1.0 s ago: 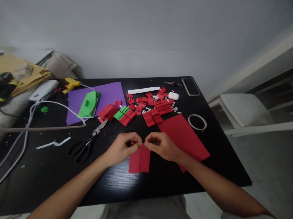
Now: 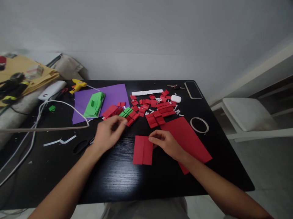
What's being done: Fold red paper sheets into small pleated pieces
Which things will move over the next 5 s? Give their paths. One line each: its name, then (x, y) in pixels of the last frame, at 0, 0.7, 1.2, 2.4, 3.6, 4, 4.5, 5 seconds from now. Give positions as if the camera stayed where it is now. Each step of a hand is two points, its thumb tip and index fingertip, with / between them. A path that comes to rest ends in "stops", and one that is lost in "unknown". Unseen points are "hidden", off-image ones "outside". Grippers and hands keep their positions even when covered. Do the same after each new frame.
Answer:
folded red paper strip: (143, 150) (143, 148) (140, 144) (141, 145) (145, 147) (146, 150) (146, 149) (146, 151)
small pleated red paper piece: (117, 113) (135, 119) (138, 131) (143, 135) (146, 136) stops
left hand: (127, 123)/(126, 122) (125, 122)/(124, 119) (138, 132)/(134, 131) (141, 135)/(140, 125) (141, 139)/(141, 135) (143, 138)/(140, 136) stops
right hand: (148, 139)/(149, 140) (148, 136)/(147, 132) (151, 134)/(149, 128) (152, 136)/(149, 131) (149, 139)/(150, 133) (150, 139)/(151, 133) (149, 139)/(149, 133) (149, 139)/(148, 133)

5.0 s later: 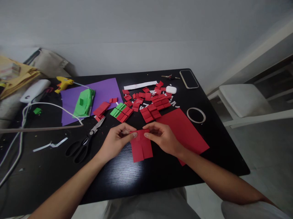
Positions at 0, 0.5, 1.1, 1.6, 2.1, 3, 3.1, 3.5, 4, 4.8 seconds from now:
folded red paper strip: (142, 147) (138, 149) (137, 149) (136, 150) (136, 149) (142, 148) (142, 147) (139, 147) stops
left hand: (139, 134)/(136, 133) (136, 131)/(134, 130) (136, 132)/(134, 129) (136, 133)/(134, 130) (136, 132)/(134, 129) (135, 127)/(136, 131) (132, 129)/(136, 128) (134, 134)/(138, 133) stops
right hand: (144, 135)/(143, 129) (150, 136)/(141, 129) (147, 140)/(141, 129) (147, 139)/(141, 128) (148, 139)/(142, 129) (146, 132)/(142, 131) stops

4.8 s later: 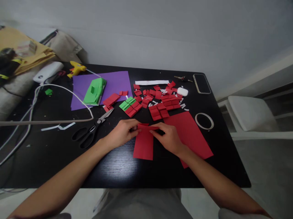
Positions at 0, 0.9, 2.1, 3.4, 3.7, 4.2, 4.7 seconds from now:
folded red paper strip: (144, 144) (144, 144) (144, 144) (144, 145) (147, 143) (149, 144) (149, 154)

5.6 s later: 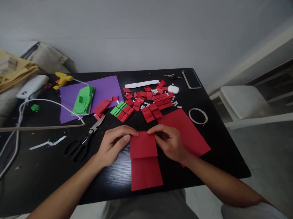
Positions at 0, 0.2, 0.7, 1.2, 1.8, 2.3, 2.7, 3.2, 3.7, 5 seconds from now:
folded red paper strip: (145, 161) (144, 159) (141, 150) (138, 151) (129, 156) (133, 154) (136, 147) (137, 147) (136, 145) (133, 156)
small pleated red paper piece: hidden hidden (141, 129) (139, 125) (146, 125) stops
left hand: (131, 135)/(138, 136) (137, 136)/(136, 136) (136, 131)/(132, 127) (137, 128)/(132, 125) (141, 140)/(136, 136) (140, 140)/(141, 139) (139, 141)/(139, 134) (138, 139)/(140, 139) (136, 135)/(137, 135) (140, 138)/(139, 141)
right hand: (152, 134)/(147, 134) (152, 134)/(147, 134) (151, 131)/(147, 128) (150, 130)/(149, 126) (140, 144)/(139, 136) (142, 138)/(141, 137) (143, 138)/(143, 136) (144, 137)/(144, 137) (144, 136)/(144, 136) (142, 141)/(142, 142)

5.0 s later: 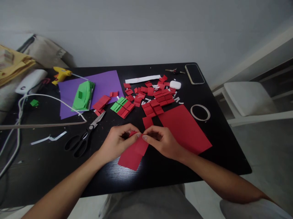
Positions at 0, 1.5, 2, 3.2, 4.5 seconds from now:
folded red paper strip: (134, 151) (140, 148) (143, 140) (153, 148) (155, 120)
small pleated red paper piece: (147, 122) (147, 122) (147, 122) (147, 122) (134, 129)
left hand: (140, 134)/(139, 137) (138, 129)/(137, 134) (130, 140)/(134, 133) (139, 164)/(144, 126) (129, 122)/(129, 131)
right hand: (142, 137)/(142, 138) (147, 129)/(148, 132) (153, 152)/(143, 123) (152, 139)/(155, 136) (157, 119)/(159, 111)

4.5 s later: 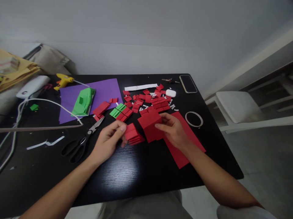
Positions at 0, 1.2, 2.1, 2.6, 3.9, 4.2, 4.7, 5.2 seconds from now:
folded red paper strip: (152, 125) (145, 132) (145, 133) (142, 141) (142, 142) stops
small pleated red paper piece: (132, 134) (136, 134) (137, 136) (136, 131) (140, 128) stops
left hand: (128, 127)/(127, 136) (135, 135)/(124, 136) (135, 137)/(127, 136) (134, 133)/(126, 131) (137, 136)/(133, 129) stops
right hand: (154, 125)/(156, 117) (148, 134)/(148, 129) (149, 135)/(150, 138) (148, 131)/(147, 134) (147, 136)/(148, 129) (147, 136)/(148, 130) stops

